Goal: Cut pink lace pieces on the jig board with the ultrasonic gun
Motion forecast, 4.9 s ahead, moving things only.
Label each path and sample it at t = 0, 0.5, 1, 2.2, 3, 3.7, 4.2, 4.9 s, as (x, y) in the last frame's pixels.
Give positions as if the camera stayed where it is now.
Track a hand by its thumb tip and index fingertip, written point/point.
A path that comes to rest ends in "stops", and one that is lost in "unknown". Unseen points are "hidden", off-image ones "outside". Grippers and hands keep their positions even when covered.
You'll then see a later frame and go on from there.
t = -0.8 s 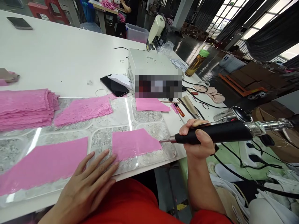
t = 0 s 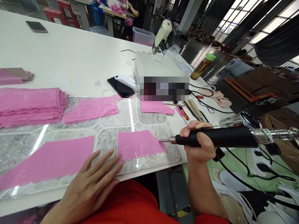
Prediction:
black ultrasonic gun: (222, 138) (219, 136) (208, 129) (184, 124) (174, 122) (173, 122) (160, 126) (161, 131)
left hand: (114, 176)/(124, 164) (113, 176)/(124, 165) (114, 176)/(123, 164) (113, 179)/(121, 167) (113, 181)/(120, 168) (115, 182)/(121, 168) (117, 184)/(121, 169) (116, 185)/(121, 170)
right hand: (197, 134)/(196, 130) (195, 133)/(193, 129) (185, 127)/(184, 123) (162, 122)/(163, 120) (152, 121)/(152, 118) (151, 122)/(151, 118) (137, 127)/(137, 123) (139, 133)/(138, 129)

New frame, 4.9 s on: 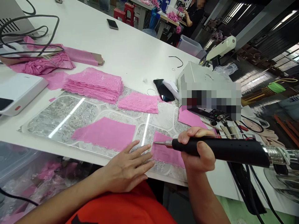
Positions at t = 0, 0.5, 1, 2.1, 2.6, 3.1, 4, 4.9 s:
black ultrasonic gun: (226, 150) (227, 152) (225, 152) hidden (222, 185) stops
pink lace piece with fabric backing: (167, 152) (167, 152) (167, 152) (165, 149) (124, 134) (110, 137) (106, 139) (89, 47)
pink lace piece with fabric backing: (107, 133) (107, 133) (107, 133) (107, 133) (107, 133) (107, 133) (106, 140) (96, 51)
left hand: (148, 175)/(155, 165) (147, 175)/(155, 164) (147, 176)/(155, 165) (180, 139)/(180, 139) (99, 124)/(98, 125) (79, 133)/(81, 133) (71, 139)/(77, 135) (58, 43)/(64, 50)

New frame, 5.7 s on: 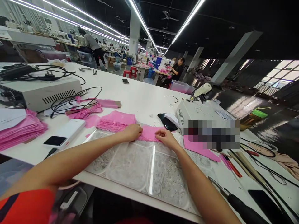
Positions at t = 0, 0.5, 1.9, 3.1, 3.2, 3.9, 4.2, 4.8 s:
thin pink lace piece: (149, 133) (150, 133) (138, 156) stops
thin pink lace piece: hidden hidden (151, 134) (147, 135) (147, 135) (186, 143) (198, 177) (207, 179)
left hand: (143, 135)/(142, 132) (139, 129)/(139, 131) (140, 138)/(140, 134) (139, 139)/(141, 141) (140, 140)/(140, 142) (169, 149)/(168, 149) (172, 178)/(173, 175) (184, 149)/(184, 149)
right hand: (156, 136)/(155, 135) (161, 135)/(157, 133) (154, 140)/(151, 139) (147, 130)/(147, 133) (149, 128)/(149, 131) (196, 140)/(194, 142) (203, 177)/(204, 177) (215, 173)/(211, 169)

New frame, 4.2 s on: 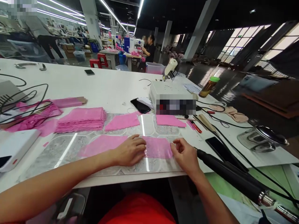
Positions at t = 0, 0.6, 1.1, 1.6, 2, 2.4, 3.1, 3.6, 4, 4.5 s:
thin pink lace piece: (155, 147) (162, 146) (162, 146) (162, 146) (162, 146) (162, 146) hidden hidden hidden hidden
plain pink fabric piece: (169, 121) (169, 121) (170, 120) (170, 119) (160, 139) (158, 144) (159, 142) (161, 149) (149, 150) (149, 150)
plain pink fabric piece: hidden hidden hidden hidden hidden hidden hidden (164, 146) (149, 146) (133, 144)
left hand: (144, 155)/(146, 152) (155, 127)/(155, 128) (162, 122)/(161, 119) (163, 120)/(161, 119) (152, 143)/(151, 146) (147, 149)/(146, 153) (167, 151)/(165, 154) (164, 145)/(165, 150) (154, 143)/(155, 134) (125, 137)/(122, 137)
right hand: (169, 145)/(171, 145) (178, 138)/(176, 136) (182, 132)/(180, 132) (171, 128)/(172, 122) (170, 141)/(167, 141) (174, 152)/(168, 153) (174, 153)/(169, 151) (176, 148)/(172, 147) (153, 134)/(149, 136) (144, 143)/(144, 143)

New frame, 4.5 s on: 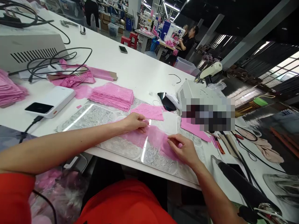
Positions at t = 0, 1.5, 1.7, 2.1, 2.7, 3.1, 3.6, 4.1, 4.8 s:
plain pink fabric piece: (156, 136) (128, 128) (127, 129) (129, 129) (130, 131) (130, 131) (127, 133) stops
left hand: (151, 126)/(148, 125) (113, 124)/(119, 122) (114, 123)/(118, 122) (115, 123)/(121, 120) (115, 122)/(121, 120) (114, 121)/(117, 119) (112, 127)/(118, 126) (117, 130)/(125, 126) (116, 130)/(123, 125)
right hand: (168, 140)/(167, 139) (146, 128)/(144, 130) (143, 139)/(139, 138) (146, 139)/(143, 142) (144, 145)/(141, 148) (149, 135)/(146, 137) (150, 130)/(148, 131) (149, 129)/(147, 131) (147, 135)/(145, 132)

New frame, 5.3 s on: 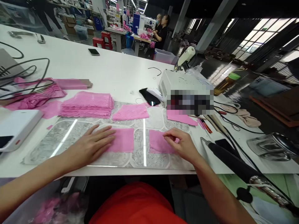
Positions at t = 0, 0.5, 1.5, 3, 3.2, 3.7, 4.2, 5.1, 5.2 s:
black ultrasonic gun: (231, 162) (231, 162) (231, 162) (231, 162) (237, 164) (251, 166) (282, 175) (273, 169) (272, 169)
plain pink fabric piece: (162, 141) (171, 141) (172, 141) (177, 140) stops
left hand: (109, 146)/(119, 139) (154, 145)/(157, 146) (154, 147)/(156, 147) (167, 154)/(175, 146) (170, 153)/(177, 146) (178, 153)/(184, 147) stops
right hand: (165, 137)/(162, 138) (186, 148)/(183, 146) (192, 148)/(188, 144) (200, 154)/(194, 149) (207, 158)/(206, 155) (233, 157)/(246, 152) (270, 165)/(257, 156) (255, 160)/(243, 155) (253, 160)/(243, 156)

